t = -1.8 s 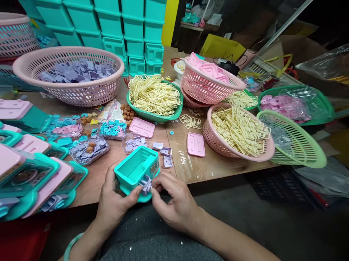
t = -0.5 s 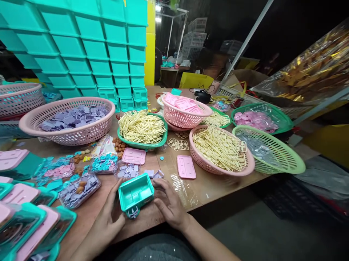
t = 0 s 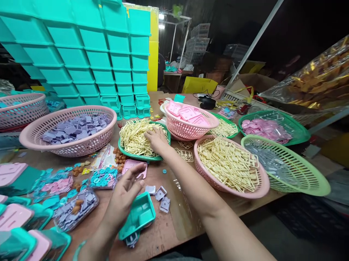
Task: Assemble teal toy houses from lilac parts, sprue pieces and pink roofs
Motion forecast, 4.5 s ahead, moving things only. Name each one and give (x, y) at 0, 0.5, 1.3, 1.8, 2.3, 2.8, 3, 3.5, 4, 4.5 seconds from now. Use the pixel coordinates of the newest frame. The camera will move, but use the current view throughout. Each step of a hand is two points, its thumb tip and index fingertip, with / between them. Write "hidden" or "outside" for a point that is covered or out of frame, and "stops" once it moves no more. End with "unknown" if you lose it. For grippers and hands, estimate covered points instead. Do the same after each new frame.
cream sprue frames: (151, 134) (142, 165) (157, 183) (180, 190) (183, 214) (166, 211) (157, 227) (92, 226) (88, 225) (88, 217)
cream sprue frame: (184, 155) (182, 154) (174, 181) hidden hidden hidden hidden hidden hidden hidden
small sticker sheet: hidden hidden hidden hidden hidden hidden hidden (99, 162) (90, 166) (102, 159)
left hand: (144, 176)/(143, 164) (142, 161)/(147, 157) (166, 185)/(164, 166) (180, 186)/(180, 180) (181, 207)/(182, 183) (156, 193)/(171, 193) (161, 210)/(166, 206) (96, 219)/(103, 196) (89, 214)/(93, 207) (93, 203)/(96, 194)
right hand: (152, 137)/(144, 135) (177, 163)/(171, 154) (177, 167)/(172, 163) (201, 176)/(197, 166) (251, 162)/(248, 154) (170, 203)/(165, 190) (159, 231)/(152, 198) (109, 166)/(105, 166) (102, 163)/(102, 166) (105, 156)/(111, 157)

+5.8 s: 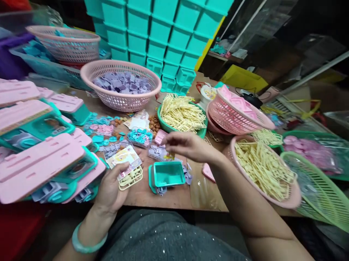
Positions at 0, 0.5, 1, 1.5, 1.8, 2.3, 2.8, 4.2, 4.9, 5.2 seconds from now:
cream sprue frames: (130, 176) (157, 183) (149, 156) (182, 159) (168, 172) (168, 175) (169, 172) (185, 155) (164, 173) (165, 175)
small sticker sheet: (124, 159) (157, 158) (165, 164) (181, 165) (169, 176) hidden hidden (168, 177) stops
left hand: (133, 161)/(132, 146) (158, 159)/(163, 154) (167, 157)/(159, 139) (181, 180)/(172, 142) (166, 186)/(165, 157) (167, 187)/(167, 160) (165, 177)/(161, 170) (164, 174)/(165, 172) (163, 186)/(163, 162) (163, 186)/(160, 166)
right hand: (163, 146)/(159, 145) (164, 162)/(166, 153) (170, 169)/(173, 167) (184, 165)/(179, 159) (177, 174)/(169, 169) (170, 178)/(164, 160) (176, 172)/(174, 172) (193, 150)/(188, 146) (171, 172)/(167, 170) (173, 182)/(170, 175)

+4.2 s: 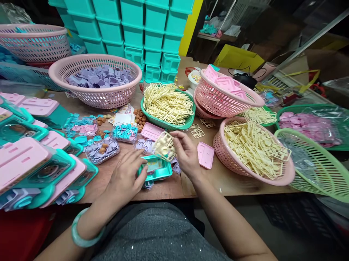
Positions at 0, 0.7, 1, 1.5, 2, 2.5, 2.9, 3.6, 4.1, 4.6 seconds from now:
teal toy house body: (156, 169) (149, 168) (151, 168) (144, 170) (147, 169) (150, 169) (150, 171) (156, 170) stops
cream sprue frames: (165, 146) (148, 166) (148, 168) (148, 169) (151, 170) (153, 168) (150, 169) (163, 154) (124, 158) (127, 161)
small sticker sheet: (154, 166) (154, 166) (154, 166) (154, 166) (154, 166) (154, 166) (154, 166) (154, 166) (154, 166) (144, 167)
left hand: (146, 167)/(148, 165) (147, 179)/(146, 156) (147, 179)/(142, 160) (145, 179)/(142, 155) (147, 179)/(142, 158) (147, 179)/(143, 158) (148, 181)/(144, 158) (152, 181)/(148, 152) (121, 152)/(119, 148) (125, 152)/(126, 149)
right hand: (173, 139)/(168, 135) (154, 165)/(150, 163) (154, 174)/(153, 168) (141, 176)/(143, 163) (146, 175)/(151, 167) (147, 177)/(156, 163) (149, 174)/(147, 167) (156, 159)/(150, 158) (153, 165)/(152, 166) (151, 165)/(147, 165)

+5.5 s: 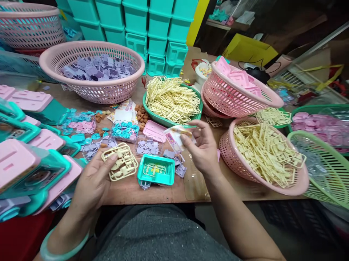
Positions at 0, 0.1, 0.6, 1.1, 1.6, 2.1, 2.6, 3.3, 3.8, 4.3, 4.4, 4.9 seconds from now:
teal toy house body: (156, 171) (156, 171) (156, 171) (156, 172) (153, 169) (154, 169) (161, 168) (162, 184) (153, 188) (155, 188) (153, 186) (147, 208)
pink roof lid: (218, 155) (218, 155) (218, 155) (218, 155) (218, 155) (218, 155) (212, 153) (169, 163) (159, 176) (158, 179) (154, 174) (143, 182)
cream sprue frames: (120, 162) (118, 157) (152, 148) (162, 148) (153, 169) (155, 166) (155, 166) hidden hidden hidden hidden hidden
small sticker sheet: (179, 137) (183, 137) (157, 133) (161, 157) (154, 170) hidden hidden hidden hidden hidden hidden hidden
left hand: (121, 153)/(120, 147) (120, 149)/(117, 143) (148, 129)/(151, 125) (155, 176)/(152, 140) (149, 181)/(149, 147) (150, 180)/(148, 149) (157, 179)/(153, 151) (165, 143)/(163, 137) (143, 168)/(148, 157) (143, 169)/(148, 157) (148, 176)/(147, 157) (135, 192)/(136, 166)
right hand: (179, 137)/(185, 125) (183, 135)/(194, 115) (159, 134)/(164, 119) (162, 153)/(158, 148) (152, 174)/(152, 153) (158, 178)/(153, 156) (212, 166)/(208, 159) (171, 175)/(174, 155) (163, 184)/(155, 162) (157, 182)/(154, 154) (157, 179)/(153, 154) (157, 203)/(164, 158)

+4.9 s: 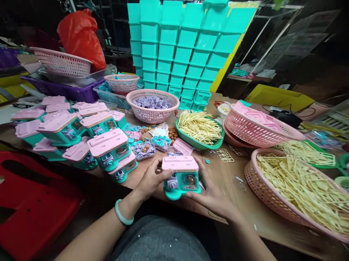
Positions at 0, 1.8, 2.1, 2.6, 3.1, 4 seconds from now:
teal toy house body: (181, 181) (108, 162) (110, 156) (109, 152) (122, 127) (192, 170)
pink roof lid: (180, 164) (110, 146) (110, 138) (106, 135) (120, 109) (190, 155)
left hand: (174, 169)/(171, 160) (82, 158)/(93, 145) (84, 156)/(91, 144) unknown
right hand: (186, 189)/(194, 156) (129, 151)/(121, 126) (123, 147)/(120, 125) (112, 161)/(118, 122) (123, 136)/(132, 109) (191, 189)/(194, 149)

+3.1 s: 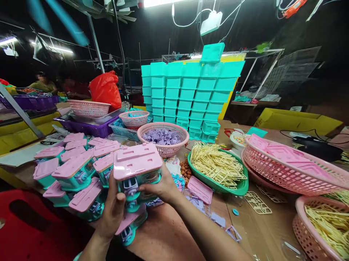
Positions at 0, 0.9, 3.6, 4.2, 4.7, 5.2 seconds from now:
teal toy house body: (139, 183) (221, 243) (117, 128) (114, 127) (111, 130) (112, 131)
pink roof lid: (137, 160) (214, 215) (117, 121) (115, 120) (114, 124) (114, 126)
right hand: (138, 192)/(147, 154) outside/(221, 203) (129, 144)/(136, 134) (121, 143)/(124, 141) unknown

